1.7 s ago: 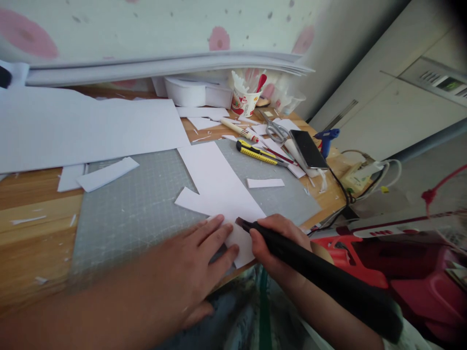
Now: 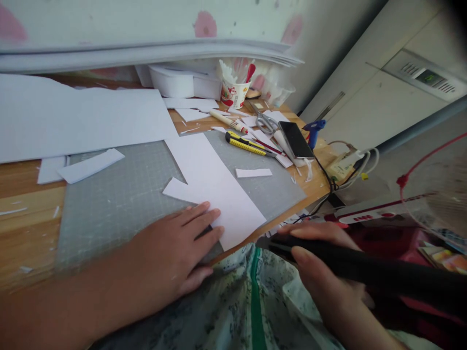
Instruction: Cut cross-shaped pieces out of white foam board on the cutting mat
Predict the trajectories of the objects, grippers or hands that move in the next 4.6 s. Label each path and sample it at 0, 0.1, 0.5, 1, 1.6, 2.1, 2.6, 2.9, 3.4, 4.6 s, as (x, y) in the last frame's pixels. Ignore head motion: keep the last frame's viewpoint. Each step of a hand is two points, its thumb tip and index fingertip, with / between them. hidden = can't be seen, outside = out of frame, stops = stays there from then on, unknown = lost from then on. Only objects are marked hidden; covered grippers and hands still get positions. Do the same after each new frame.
black utility knife: (350, 264) (337, 251) (299, 213) (289, 221) (285, 221) (282, 234) (307, 267) (301, 285) (311, 271) (268, 166)
cross-shaped white foam board piece: (213, 189) (211, 189) (207, 180) (207, 179) (207, 180) (208, 180) (209, 181) (208, 181) (208, 182) (206, 178)
left hand: (210, 266)/(223, 236) (212, 260)/(223, 232) (205, 241)/(213, 212) (208, 241)/(217, 222) (206, 240)/(218, 225) stops

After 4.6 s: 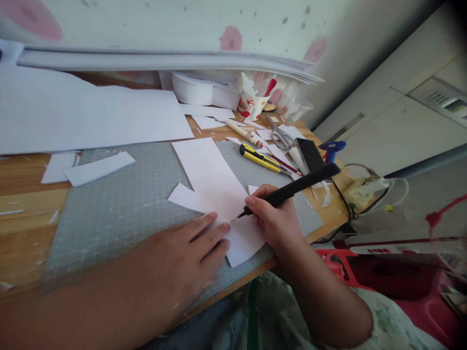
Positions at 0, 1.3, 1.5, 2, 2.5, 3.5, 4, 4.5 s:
black utility knife: (290, 190) (293, 185) (295, 184) (300, 182) (304, 179) (294, 187) (289, 192) (289, 193)
left hand: (213, 267)/(228, 248) (222, 270)/(227, 248) (221, 271)/(227, 248) (219, 277)/(227, 250) (220, 272)/(227, 249) (221, 272)/(227, 246) (218, 269)/(228, 246) (218, 270)/(227, 247)
right hand: (243, 197)/(250, 205) (248, 197)/(258, 202) (251, 196)/(259, 200) (259, 194)/(267, 197) (263, 189)/(270, 195) unknown

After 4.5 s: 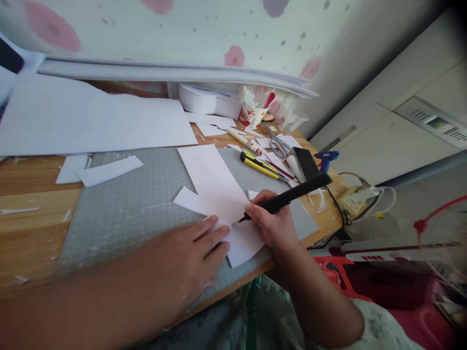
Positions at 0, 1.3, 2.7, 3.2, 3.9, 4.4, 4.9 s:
black utility knife: (287, 197) (300, 186) (238, 260) (239, 284) stops
cross-shaped white foam board piece: (221, 197) (222, 198) (231, 171) (267, 150) (228, 146) (228, 162) (216, 159)
small square white foam offcut: hidden hidden hidden hidden (251, 280) (234, 246) (230, 263)
left hand: (220, 269)/(228, 248) (220, 272)/(229, 250) (174, 210)/(223, 195) (169, 175)/(167, 134) (205, 213)/(208, 185) (197, 211)/(187, 209) (184, 192)/(178, 201)
right hand: (242, 205)/(251, 211) (263, 193)/(268, 198) (248, 204)/(247, 197) (268, 251)/(253, 213) (238, 249)/(233, 211) (227, 234)/(215, 221) (208, 247)/(192, 234)

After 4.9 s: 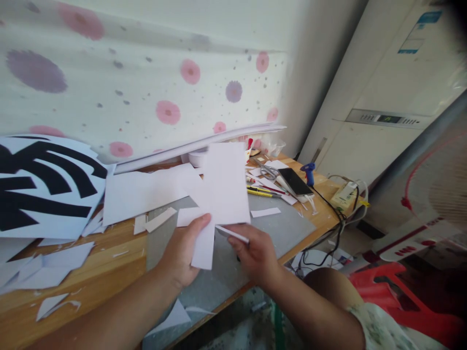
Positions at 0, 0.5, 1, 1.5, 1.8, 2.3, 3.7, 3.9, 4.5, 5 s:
black utility knife: (244, 251) (244, 251) (244, 251) (240, 237) (256, 234) (228, 230) (220, 243) (239, 232) (250, 230) (263, 223)
cross-shaped white foam board piece: (221, 194) (208, 187) (200, 183) (203, 185) (197, 182) (215, 194) (218, 197) (213, 195) (210, 192) (226, 201)
small square white foam offcut: (233, 233) (266, 211) (275, 213) (284, 215) stops
left hand: (209, 215)/(207, 221) (204, 211)/(202, 213) (198, 209)/(198, 207) (201, 210)/(200, 211) (196, 207)/(196, 204) (204, 214)/(202, 226) (204, 218)/(202, 231) (203, 219)/(198, 231) (208, 215)/(209, 223) (231, 241)/(238, 243)
right hand: (227, 240)/(217, 234) (265, 209)/(269, 195) (256, 209)/(246, 210) (231, 230)/(235, 218) (266, 241)/(252, 229) (237, 237)/(232, 221) (232, 250)/(226, 246) (248, 242)/(241, 228) (246, 239)/(244, 224) (253, 210)/(255, 204)

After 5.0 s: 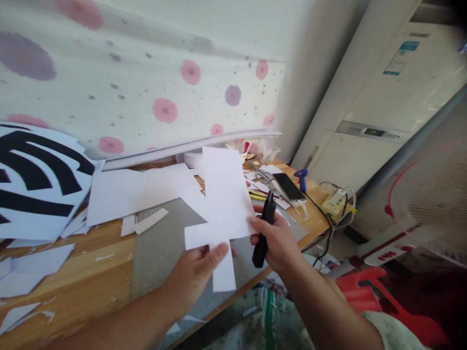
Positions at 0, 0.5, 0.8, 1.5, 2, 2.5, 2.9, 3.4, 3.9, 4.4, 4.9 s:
black utility knife: (264, 229) (262, 238) (273, 223) (285, 216) (285, 235) (281, 252) (280, 253) (281, 256) (281, 261) (278, 261) (283, 265)
cross-shaped white foam board piece: (223, 205) (219, 229) (217, 225) stops
left hand: (228, 247)/(233, 249) (240, 299)/(242, 311) (224, 275)/(231, 263) (220, 267)/(234, 258) (218, 257)/(238, 252) (226, 256)/(240, 252) (228, 254)/(238, 251) (228, 256)/(238, 251) (228, 258)/(238, 252) (228, 264)/(238, 253) (230, 271)/(239, 251)
right hand: (250, 215)/(251, 209) (243, 233)/(244, 225) (257, 215)/(259, 205) (282, 219)/(266, 213) (267, 231)/(262, 218) (260, 246)/(254, 232) (259, 245)/(253, 233) (258, 248)/(253, 233) (257, 251)/(251, 236) (258, 253)/(248, 237) (263, 258)/(251, 240)

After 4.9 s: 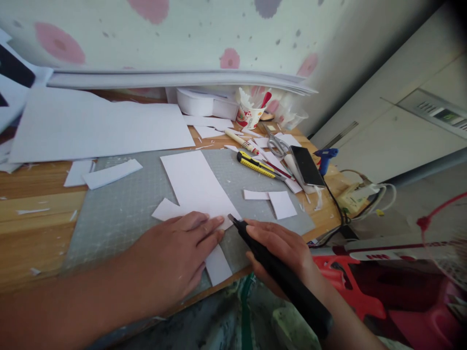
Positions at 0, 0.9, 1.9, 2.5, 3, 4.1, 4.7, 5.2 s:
black utility knife: (281, 272) (296, 278) outside (269, 254) (216, 265) (195, 283) (198, 299) (199, 317)
cross-shaped white foam board piece: (198, 194) (204, 200) hidden hidden (190, 211) (193, 212) (198, 211) (196, 211)
left hand: (208, 256)/(224, 233) (210, 284)/(225, 254) unknown
right hand: (254, 254)/(244, 232) (264, 263)/(265, 245) outside/(231, 315) (237, 255)/(236, 231) (186, 248)/(178, 234) (177, 257)/(160, 244) (182, 267)/(156, 254) (187, 284)/(156, 270)

